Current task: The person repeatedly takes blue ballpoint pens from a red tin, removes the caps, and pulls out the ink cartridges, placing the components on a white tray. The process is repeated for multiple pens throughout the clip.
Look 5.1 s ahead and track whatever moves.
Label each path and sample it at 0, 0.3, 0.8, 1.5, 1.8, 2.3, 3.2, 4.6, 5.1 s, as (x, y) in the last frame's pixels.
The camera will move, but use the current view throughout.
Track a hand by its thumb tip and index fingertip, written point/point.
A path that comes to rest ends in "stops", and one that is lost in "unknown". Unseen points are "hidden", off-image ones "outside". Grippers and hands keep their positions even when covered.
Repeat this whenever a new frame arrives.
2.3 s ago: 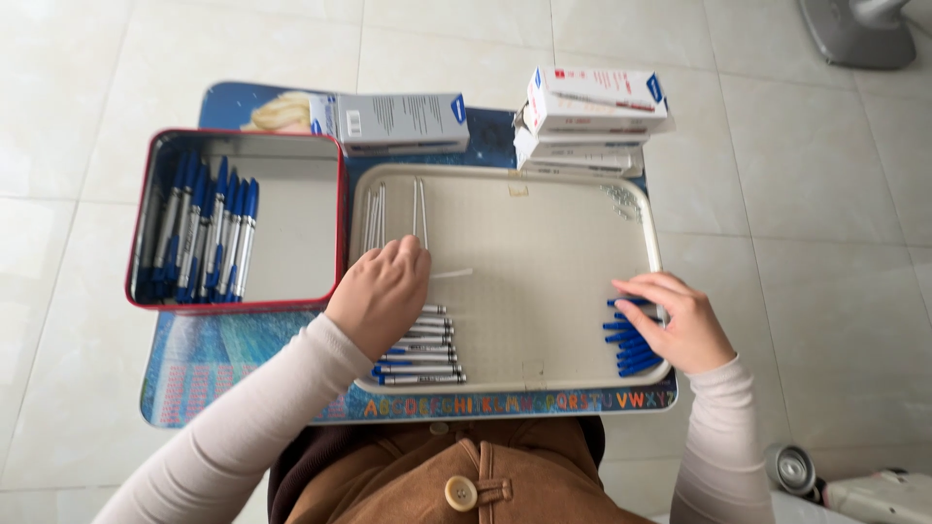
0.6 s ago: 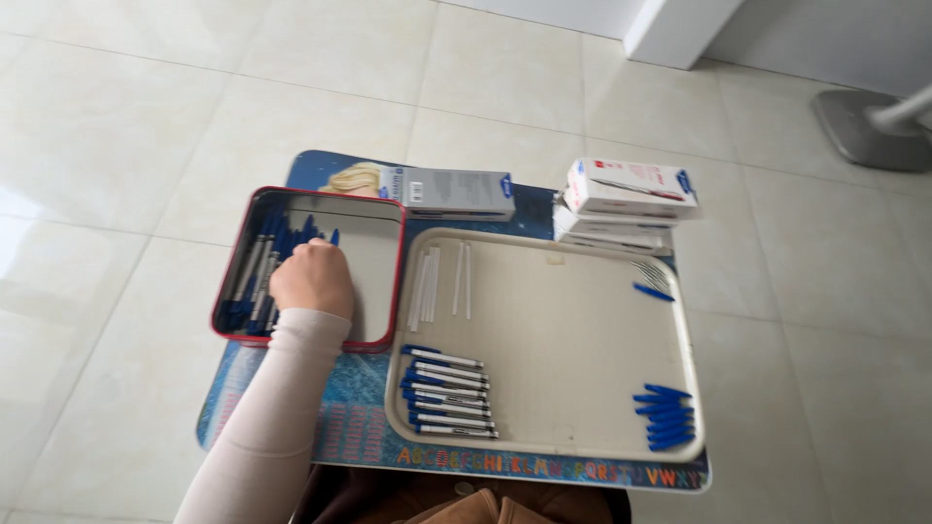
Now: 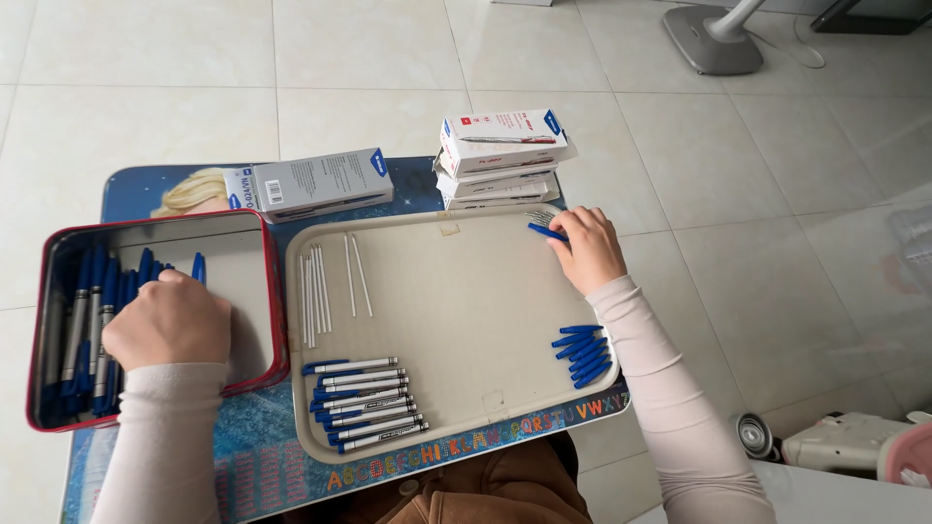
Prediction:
blue pen cap: (548, 231) (546, 284) (570, 327) (562, 331) (551, 345) stops
blue and silver ballpoint pen: (198, 272) (202, 276) (204, 276) (205, 276) (175, 237) (443, 352) (441, 361) (447, 363) (449, 358)
left hand: (186, 307)/(180, 312) (198, 307)/(178, 312) (197, 305)/(174, 311) (203, 305)/(177, 308) (180, 275)/(159, 277) (440, 356)/(444, 357) (446, 363)/(440, 352) (434, 364)/(441, 349) (436, 361)/(431, 357)
right hand: (552, 241)/(555, 233) (558, 282)/(553, 279) (601, 315)/(570, 325) (584, 314)/(551, 321) (566, 317)/(549, 310) (479, 356)/(454, 346) (460, 360)/(454, 347) (457, 360)/(453, 358) (468, 356)/(465, 351)

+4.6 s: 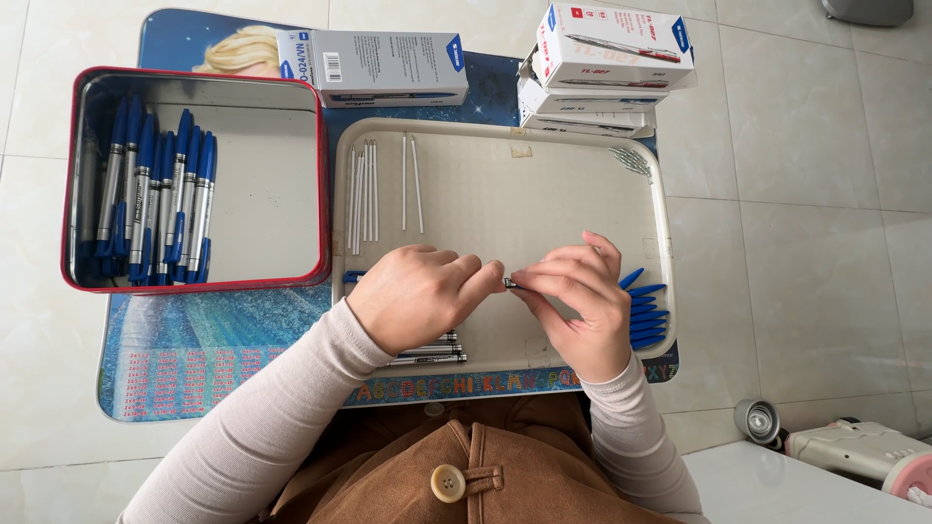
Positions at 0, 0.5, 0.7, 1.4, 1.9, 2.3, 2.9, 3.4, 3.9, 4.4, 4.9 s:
blue and silver ballpoint pen: (502, 282) (505, 277) (504, 275) (430, 298) (397, 302) stops
blue pen cap: hidden hidden (552, 286) (574, 310) (646, 291) (645, 198) (628, 285) (613, 278) (619, 233) (649, 230) (649, 280)
white ink cartridge: hidden hidden hidden (497, 301) (434, 230) (357, 193) (383, 191) stops
blue and silver ballpoint pen: (201, 207) (201, 207) (201, 207) (201, 207) (201, 207) (201, 207) (201, 207) (201, 207) (198, 183) (234, 174) (237, 168)
left hand: (491, 280)/(501, 266) (496, 277)/(490, 272) (495, 276)/(489, 270) (446, 332)/(437, 317) (401, 283)/(408, 282) (363, 245)/(378, 228) (395, 253)/(386, 236) (204, 221)/(170, 220) (203, 221)/(182, 226) (200, 215)/(175, 225) (197, 211)/(182, 218)
right hand: (515, 282)/(513, 277) (528, 279)/(528, 273) (527, 284)/(523, 272) (533, 306)/(529, 302) (604, 281)/(598, 280) (634, 196)/(630, 190) (608, 275)/(600, 267) (626, 277)/(610, 260) (615, 262)/(605, 278) (634, 239)/(620, 229) (640, 255)/(629, 245)

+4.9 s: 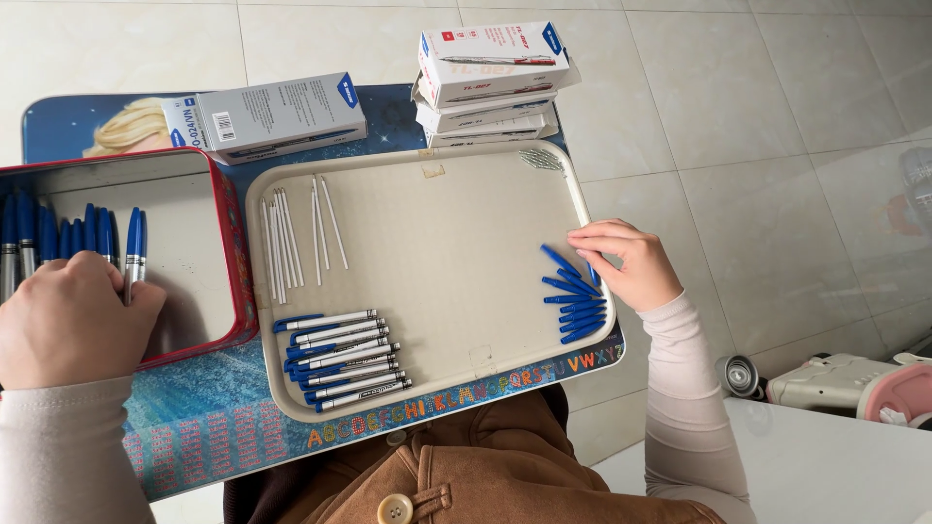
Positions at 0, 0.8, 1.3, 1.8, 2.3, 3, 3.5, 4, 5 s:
blue pen cap: (593, 272) (601, 289) (583, 255) stops
blue and silver ballpoint pen: (135, 259) (144, 257) (88, 230) (439, 363) (401, 367) (396, 364) (397, 367) (378, 358) (356, 351)
blue pen cap: hidden hidden hidden hidden hidden hidden hidden (472, 339) (507, 346)
left hand: (133, 294)/(119, 303) (137, 292)/(122, 299) (96, 262)/(73, 255) (422, 381)/(421, 345) (395, 365)/(385, 363) (389, 366)/(386, 358) (394, 370)/(385, 366) (378, 361)/(369, 359) (380, 373)/(385, 371)
right hand: (580, 249)/(568, 242) (594, 270)/(579, 273) (602, 245)/(593, 242) (469, 359)/(449, 338) (449, 352)/(440, 344) (429, 358)/(420, 348) (427, 364)/(419, 350) (455, 345)/(453, 335) (474, 358)/(478, 350)

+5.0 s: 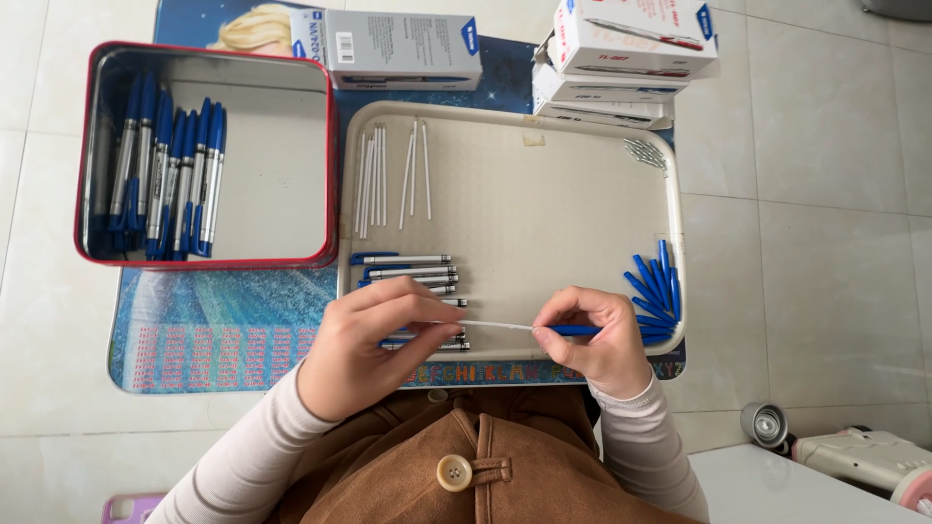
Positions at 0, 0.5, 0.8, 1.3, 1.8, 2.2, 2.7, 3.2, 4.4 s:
blue pen cap: (574, 330) (700, 219) (683, 187) (652, 236) (609, 326) (604, 337) stops
white ink cartridge: (495, 325) (394, 155) (397, 165) stops
blue and silver ballpoint pen: (211, 180) (211, 180) (211, 180) (211, 180) (211, 180) (211, 180) (238, 133) (553, 305) (534, 309)
left hand: (457, 323)/(465, 322) (380, 180)/(395, 186) (426, 212)/(383, 184) (420, 206)/(390, 194) (422, 198)/(393, 202) (239, 160)/(221, 166) (231, 176)/(226, 169) (522, 326)/(513, 301) (507, 321)/(504, 291)
right hand: (534, 334)/(539, 327) (656, 211)/(662, 207) (652, 185)/(654, 172) (630, 235)/(616, 221) (591, 333)/(589, 317) (622, 324)/(616, 309) (604, 313)/(596, 307) (590, 298)/(566, 289) (551, 319)/(545, 307)

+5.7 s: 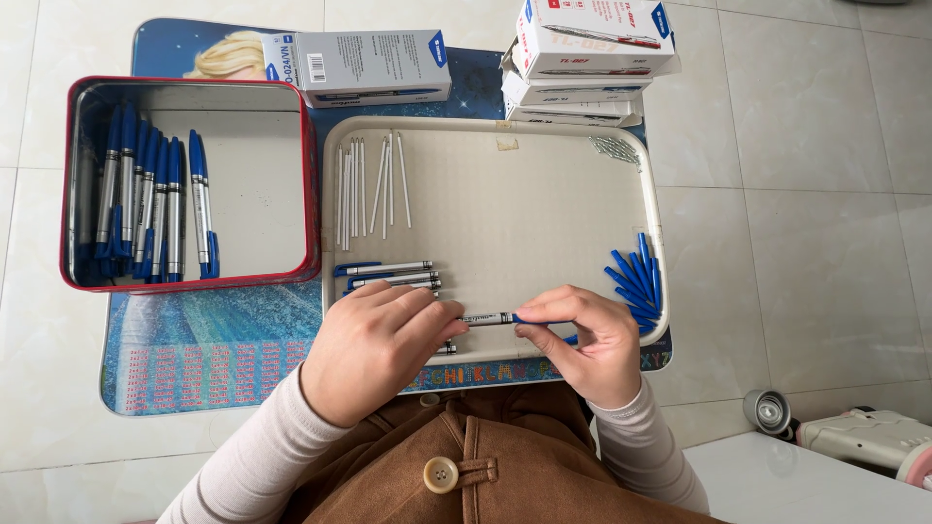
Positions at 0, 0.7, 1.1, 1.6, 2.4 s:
blue and silver ballpoint pen: (485, 319) (423, 305) (407, 323) stops
blue pen cap: hidden (580, 310) (532, 330) (600, 303) (636, 175)
white ink cartridge: hidden (521, 294) (468, 327) (415, 244) (373, 168)
left hand: (461, 320)/(456, 318) (401, 299)/(397, 301) (430, 335)/(428, 312) (369, 264)/(373, 277) (400, 217)/(379, 202)
right hand: (517, 326)/(518, 316) (542, 303)/(535, 303) (489, 333)/(484, 330) (557, 288)/(550, 287) (620, 173)/(624, 158)

